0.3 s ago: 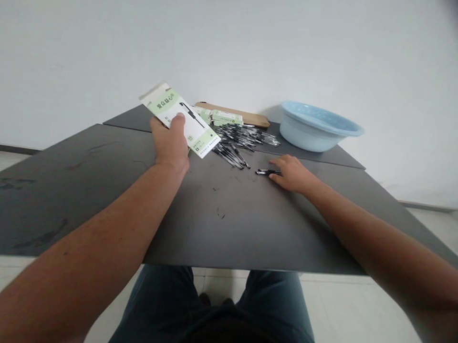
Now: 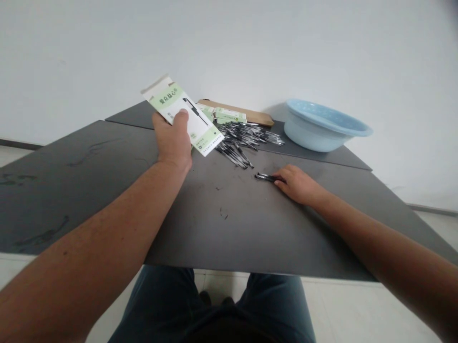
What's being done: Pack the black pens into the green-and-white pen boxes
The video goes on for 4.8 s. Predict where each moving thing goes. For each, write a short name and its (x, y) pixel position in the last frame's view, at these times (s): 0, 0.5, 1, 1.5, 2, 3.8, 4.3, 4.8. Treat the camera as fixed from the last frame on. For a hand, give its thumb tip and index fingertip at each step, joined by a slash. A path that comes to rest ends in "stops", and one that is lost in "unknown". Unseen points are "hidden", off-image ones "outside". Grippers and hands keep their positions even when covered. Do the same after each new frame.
open green-and-white pen box: (185, 116) (185, 114) (188, 113) (188, 114) (190, 113) (198, 120) (212, 134) (226, 146)
small bunch of black pens: (272, 178) hidden hidden hidden (261, 180) (283, 192) (300, 199) (299, 203)
small bunch of black pens: hidden hidden hidden (234, 175) (234, 176) (271, 185) (279, 188) (279, 188)
small bunch of black pens: hidden hidden hidden hidden (234, 159) (274, 181) (280, 184) (280, 184)
left hand: (186, 110)/(172, 110) (185, 109)/(171, 109) (185, 101)/(177, 101) (187, 104)/(175, 104) (186, 105)/(176, 102) (209, 116)/(193, 112) unknown
right hand: (276, 181)/(271, 177) (237, 161)/(237, 159) (236, 163)/(236, 161) (250, 177)/(246, 174) (238, 161)/(237, 156) (275, 187)/(269, 177) (300, 202)/(292, 194) (294, 206)/(287, 200)

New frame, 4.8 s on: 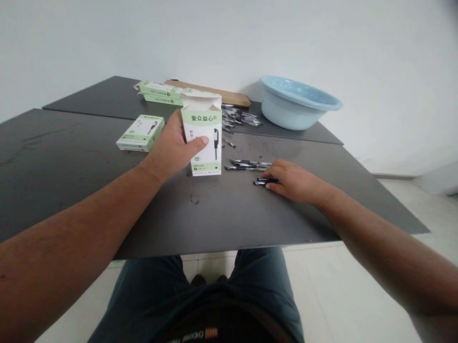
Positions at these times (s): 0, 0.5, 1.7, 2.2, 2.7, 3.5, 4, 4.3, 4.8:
open green-and-white pen box: (192, 130) (209, 142) (216, 152) (216, 152) (217, 149) (217, 147) stops
small bunch of black pens: (273, 182) (270, 186) (233, 76) (217, 116) hidden hidden hidden hidden hidden
small bunch of black pens: (245, 169) (245, 169) (245, 169) (245, 169) (245, 169) (240, 171) (238, 175) (235, 173) (232, 173)
right hand: (267, 185)/(262, 180) (266, 189)/(261, 188) (215, 67)/(228, 70) (227, 118)/(214, 98) (254, 132)/(249, 128) (245, 175)/(242, 171) (242, 179)/(235, 174) (235, 180)/(228, 175) (228, 176)/(222, 171)

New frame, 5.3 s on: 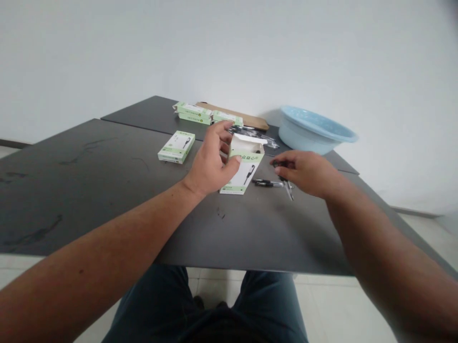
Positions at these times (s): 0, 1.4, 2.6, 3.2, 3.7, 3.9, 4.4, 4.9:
small bunch of black pens: (269, 183) (269, 183) (268, 180) (287, 155) (305, 111) (292, 113) (254, 143) hidden
left hand: (236, 160)/(234, 125) (245, 167)/(237, 147) (244, 166)/(239, 144) (245, 167)/(239, 144) (245, 168)/(240, 145) (245, 167)/(240, 145) (245, 168)/(242, 146) (243, 163)/(235, 138)

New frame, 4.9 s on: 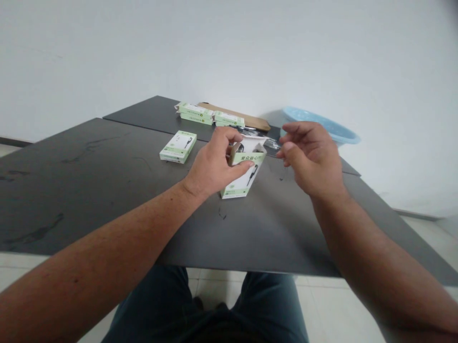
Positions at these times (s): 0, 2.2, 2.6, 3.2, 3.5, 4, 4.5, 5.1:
open green-and-white pen box: (243, 171) hidden (209, 137) (214, 139) stops
small bunch of black pens: hidden (254, 184) (270, 205) (274, 205) (275, 210) stops
small bunch of black pens: hidden (255, 178) (275, 196) (281, 197) (283, 202) (286, 204) stops
small bunch of black pens: hidden (247, 175) (260, 190) (262, 190) stops
small bunch of black pens: hidden (247, 168) (262, 181) (265, 182) stops
right hand: (279, 145)/(278, 130) (256, 188)/(248, 174) (270, 209)/(263, 187) (284, 209)/(276, 199) (283, 212)/(275, 201) (283, 201)/(275, 193) (279, 198)/(273, 194) (278, 189)/(272, 185)

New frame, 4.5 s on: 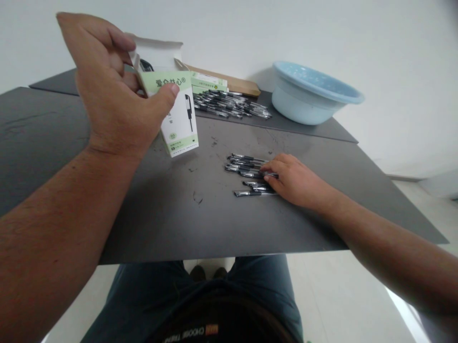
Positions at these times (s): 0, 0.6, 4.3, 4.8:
open green-and-white pen box: (172, 105) (171, 105) hidden (207, 137)
small bunch of black pens: (250, 159) (254, 159) (254, 150) (254, 150)
right hand: (266, 176)/(260, 172) (266, 165)/(259, 161) (245, 197)/(238, 193) (249, 193)/(237, 189)

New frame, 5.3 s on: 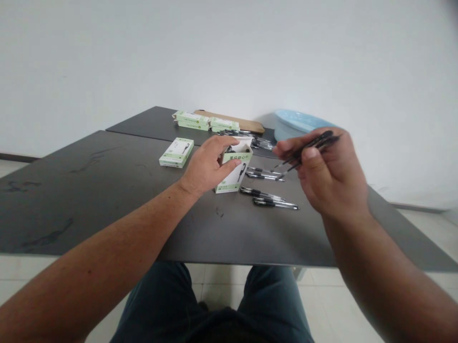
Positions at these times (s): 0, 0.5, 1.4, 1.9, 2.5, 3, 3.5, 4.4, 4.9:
small bunch of black pens: (306, 152) (279, 111) (275, 114) (269, 130) hidden hidden hidden hidden hidden
small bunch of black pens: (276, 204) (276, 204) (276, 204) (276, 204) (276, 204) (270, 203) (272, 208) (297, 146) (267, 124)
left hand: (237, 162)/(237, 144) (240, 166)/(227, 151) (238, 168)/(229, 148) stops
right hand: (305, 149)/(295, 139) (289, 92)/(273, 88) (274, 102)/(277, 99) (270, 123)/(263, 118) (256, 153)/(246, 150) (266, 198)/(260, 196) (268, 209)/(265, 206) (300, 146)/(297, 138) (275, 119)/(276, 115)

